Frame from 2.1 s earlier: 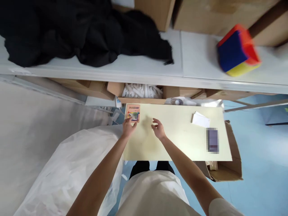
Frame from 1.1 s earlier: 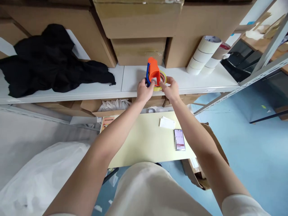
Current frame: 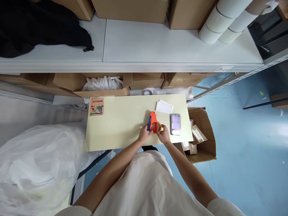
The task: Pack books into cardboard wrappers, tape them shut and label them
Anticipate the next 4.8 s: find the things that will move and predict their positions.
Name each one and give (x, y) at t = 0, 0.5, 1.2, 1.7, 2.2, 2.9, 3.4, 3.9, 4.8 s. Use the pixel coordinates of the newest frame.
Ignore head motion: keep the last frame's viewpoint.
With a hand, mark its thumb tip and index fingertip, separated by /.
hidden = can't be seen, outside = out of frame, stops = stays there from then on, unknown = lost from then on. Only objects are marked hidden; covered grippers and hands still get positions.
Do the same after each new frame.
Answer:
white foam wrapping sheet: hidden hidden hidden hidden hidden outside (58, 159) (102, 133) (116, 131)
right hand: (157, 131)/(160, 126) (159, 130)/(163, 125) (106, 141)/(101, 141) (35, 172)/(27, 164) (13, 187)/(14, 182) outside (99, 164)/(101, 151) (128, 152)/(125, 143) (138, 137)/(140, 127)

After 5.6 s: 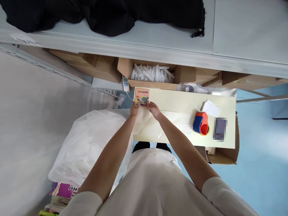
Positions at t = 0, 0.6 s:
small orange picture book: (142, 98) (159, 107)
right hand: (146, 106)/(148, 101) (165, 117)/(165, 113)

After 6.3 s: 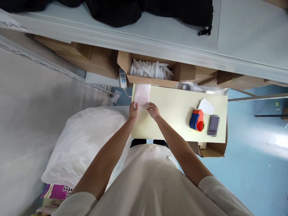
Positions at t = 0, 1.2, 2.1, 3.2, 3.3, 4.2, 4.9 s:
folding cardboard box with white labels: hidden hidden hidden outside outside (173, 179) (182, 131)
right hand: (147, 109)/(148, 103) (120, 196)/(119, 193) outside outside outside (203, 170)/(199, 160) (212, 131)/(209, 131)

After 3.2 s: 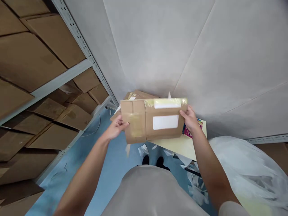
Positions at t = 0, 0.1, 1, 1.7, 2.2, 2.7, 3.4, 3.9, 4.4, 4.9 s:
folding cardboard box with white labels: (154, 120) (165, 128) outside outside outside outside outside outside outside outside
left hand: (130, 125)/(129, 117) (140, 131)/(140, 121) outside outside outside outside outside outside outside outside
right hand: (181, 111)/(179, 106) (191, 125)/(192, 119) outside outside outside outside outside outside outside outside

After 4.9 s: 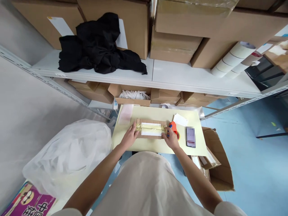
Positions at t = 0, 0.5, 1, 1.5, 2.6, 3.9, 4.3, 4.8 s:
orange and blue tape dispenser: (174, 130) (174, 130) (174, 130) (173, 127) (160, 131) (157, 131) (163, 131) (160, 133)
folding cardboard box with white labels: (151, 129) (151, 130) (151, 130) (151, 130) (149, 135) stops
left hand: (138, 131)/(136, 121) (139, 133)/(136, 123) (146, 139)/(146, 129) (146, 141)/(146, 130) (151, 124)/(152, 128) (145, 126)/(146, 130) (135, 125)/(136, 126) (134, 131)/(135, 132)
right hand: (163, 134)/(164, 129) (162, 134)/(162, 129) (164, 134)/(164, 130) (171, 132)/(172, 133) (165, 127)/(171, 133) (162, 128)/(169, 133) (167, 127)/(175, 133) (163, 129)/(168, 136)

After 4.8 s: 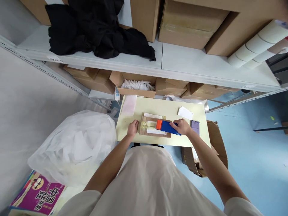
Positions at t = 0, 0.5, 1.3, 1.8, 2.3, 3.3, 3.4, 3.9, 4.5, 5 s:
orange and blue tape dispenser: (168, 127) (167, 127) (182, 124) (181, 124) (180, 125) (183, 129) stops
left hand: (139, 123)/(140, 124) (140, 129)/(138, 119) (143, 133)/(146, 114) (169, 134)/(171, 119) (168, 133)/(168, 126) (144, 135)/(138, 120) (145, 131)/(142, 121) (147, 121)/(143, 115) (143, 126)/(144, 123) (141, 120)/(139, 116)
right hand: (170, 123)/(175, 129) (169, 123)/(173, 128) (182, 122)/(189, 127) (181, 122)/(185, 127) (175, 122)/(179, 124) (170, 134)/(175, 123) (165, 133)/(167, 123) (168, 124)/(167, 119) (165, 131)/(177, 121) (176, 129)/(174, 124)

